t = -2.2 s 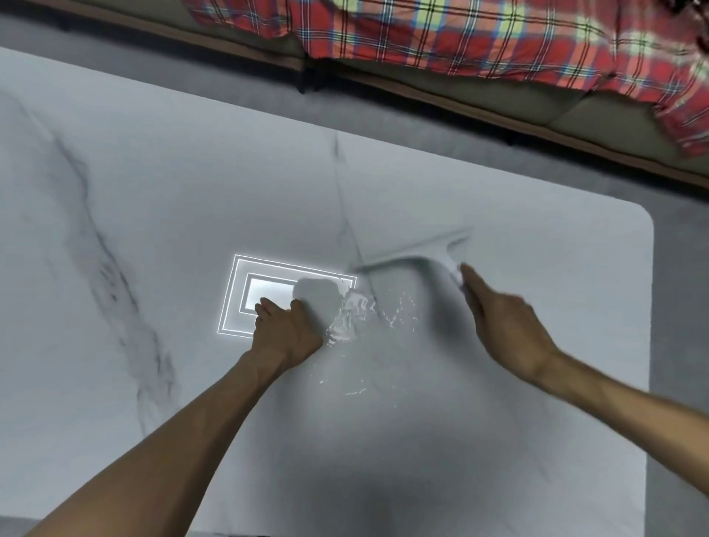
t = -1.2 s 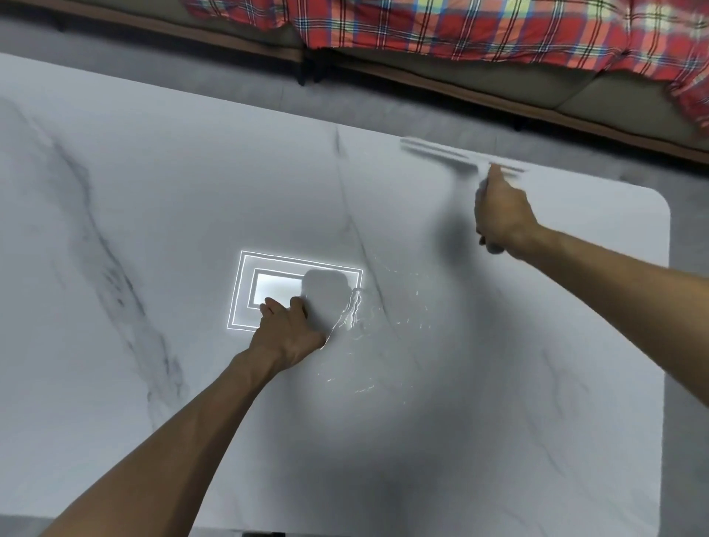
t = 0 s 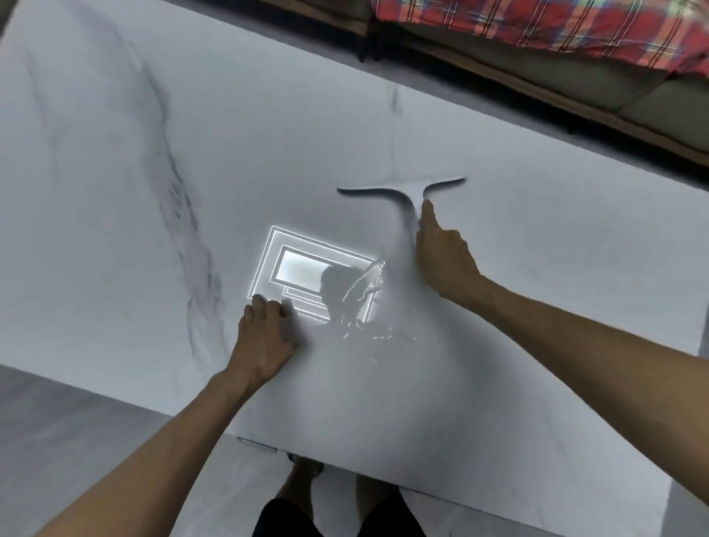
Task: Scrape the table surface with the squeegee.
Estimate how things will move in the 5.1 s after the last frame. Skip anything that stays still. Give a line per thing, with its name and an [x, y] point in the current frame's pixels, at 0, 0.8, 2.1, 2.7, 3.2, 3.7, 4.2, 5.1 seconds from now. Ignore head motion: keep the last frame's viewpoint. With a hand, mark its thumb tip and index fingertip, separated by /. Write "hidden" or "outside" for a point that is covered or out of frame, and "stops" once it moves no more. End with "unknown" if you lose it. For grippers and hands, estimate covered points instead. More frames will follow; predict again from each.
white squeegee: [413, 190] [354, 363] [451, 366] [312, 442] [451, 441] [245, 446] [365, 413] [467, 481]
left hand: [286, 340]/[281, 318] [227, 391]/[232, 389] [306, 402]/[311, 385] [270, 446]/[274, 433] [317, 448]/[323, 422] [217, 437]/[217, 427] [287, 441]/[292, 421] [374, 487]/[364, 465]
right hand: [425, 239]/[427, 200] [404, 414]/[399, 373] [508, 396]/[489, 377] [380, 445]/[359, 423] [527, 469]/[499, 432] [300, 437]/[279, 414] [420, 428]/[402, 400] [520, 499]/[497, 473]

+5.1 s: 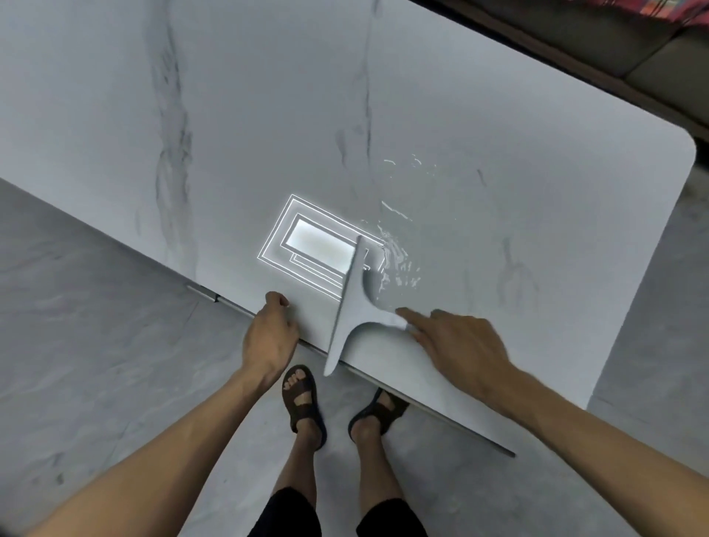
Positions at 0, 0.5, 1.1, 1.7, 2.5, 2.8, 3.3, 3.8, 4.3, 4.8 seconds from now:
white squeegee: [361, 309] [390, 332] [483, 181] [484, 39] [506, 37] [419, 98] [476, 168] [469, 49] [418, 216] [475, 254]
left hand: [285, 321]/[282, 304] [316, 349]/[318, 328] [337, 251]/[335, 241] [340, 183]/[336, 174] [346, 188]/[343, 176] [338, 193]/[341, 177] [323, 228]/[334, 211] [307, 234]/[314, 215] [323, 282]/[327, 267] [328, 296]/[329, 289]
right hand: [406, 329]/[391, 309] [445, 342]/[428, 325] [531, 214]/[518, 204] [494, 66]/[496, 62] [501, 71]/[505, 63] [443, 146]/[441, 119] [514, 206]/[507, 182] [464, 87]/[466, 72] [471, 260]/[451, 227] [524, 305]/[517, 268]

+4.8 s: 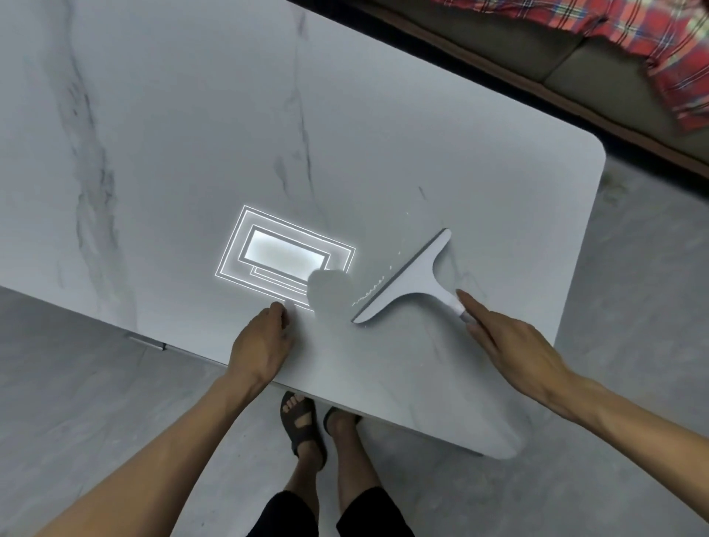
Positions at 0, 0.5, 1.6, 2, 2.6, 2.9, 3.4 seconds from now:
white squeegee: [420, 279] [278, 378] [408, 382] [389, 396] [442, 395] [315, 383] [431, 302]
left hand: [281, 334]/[281, 326] [243, 363]/[245, 352] [321, 397]/[324, 379] [322, 398]/[326, 383] [305, 390]/[311, 372] [265, 377]/[267, 362] [327, 353]/[326, 339]
right hand: [469, 326]/[459, 290] [344, 381]/[324, 366] [461, 394]/[442, 376] [450, 399]/[432, 385] [498, 403]/[474, 384] [372, 360]/[347, 356] [493, 309]/[474, 303]

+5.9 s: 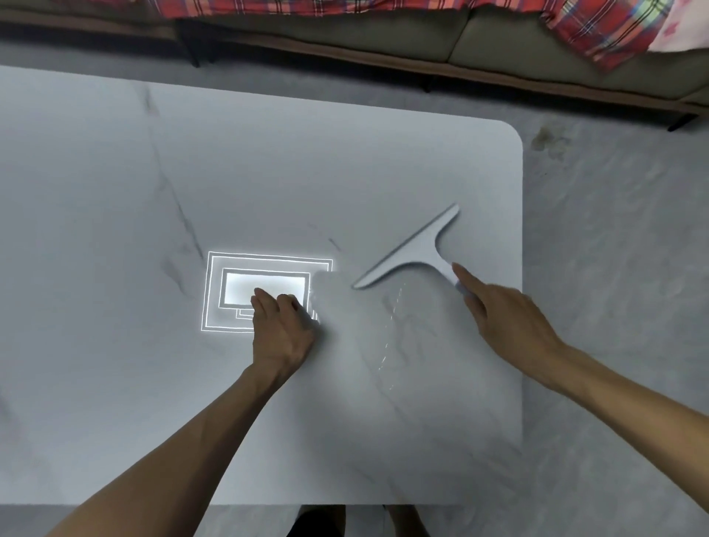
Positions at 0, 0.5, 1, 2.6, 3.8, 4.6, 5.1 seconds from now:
white squeegee: [422, 249] [456, 133] [489, 264] [488, 243] [467, 356] [483, 392] [424, 354]
left hand: [295, 328]/[287, 308] [347, 320]/[340, 299] [366, 323]/[358, 304] [365, 318]/[358, 297] [355, 484]/[350, 455] [350, 500]/[342, 469] [328, 511]/[325, 486]
right hand: [469, 295]/[457, 261] [482, 165]/[478, 145] [526, 321]/[520, 281] [490, 288]/[502, 253] [492, 411]/[481, 359] [488, 463]/[496, 397] [440, 410]/[437, 353]

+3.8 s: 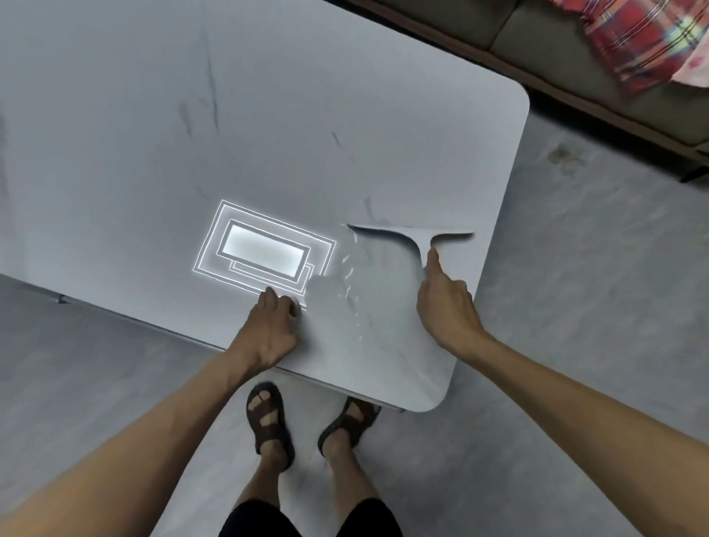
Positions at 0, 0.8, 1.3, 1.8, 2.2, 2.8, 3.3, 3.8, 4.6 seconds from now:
white squeegee: [422, 236] [426, 266] [384, 218] [365, 270] [257, 319] [396, 318] [473, 331] [389, 346] [496, 384]
left hand: [290, 335]/[293, 314] [281, 347]/[283, 324] [258, 342]/[262, 320] [250, 339]/[249, 329] [229, 321]/[224, 315] [312, 357]/[312, 335] [336, 367]/[336, 343] [302, 357]/[311, 338] [376, 408]/[381, 387]
right hand: [430, 288]/[434, 245] [413, 325]/[438, 281] [384, 270]/[396, 225] [386, 322]/[394, 295] [318, 327]/[298, 307] [452, 342]/[436, 317] [533, 359]/[514, 337] [448, 362]/[430, 336] [552, 402]/[532, 381]

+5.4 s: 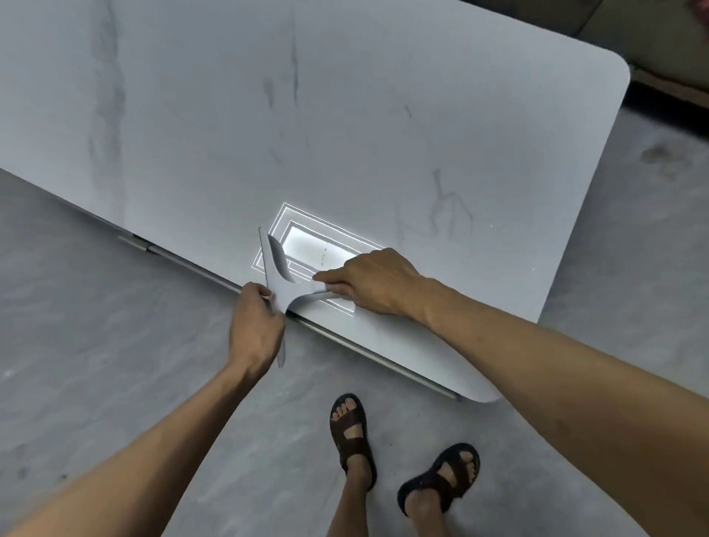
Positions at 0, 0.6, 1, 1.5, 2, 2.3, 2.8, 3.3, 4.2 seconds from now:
white squeegee: [285, 291] [503, 326] [513, 298] [506, 256] [509, 286] [341, 264] [513, 259] [584, 322] [507, 364]
left hand: [275, 311]/[271, 297] [360, 329]/[371, 311] [396, 331]/[404, 310] [419, 351]/[421, 329] [396, 328]/[399, 308] [329, 313]/[330, 304] [394, 334]/[393, 319] [444, 371]/[443, 353] [438, 374]/[433, 362]
right hand: [328, 282]/[314, 279] [577, 350]/[551, 327] [590, 305]/[562, 290] [578, 270]/[554, 258] [582, 290]/[555, 277] [388, 251]/[377, 253] [580, 286]/[561, 268] [657, 365]/[636, 339] [576, 373]/[547, 354]

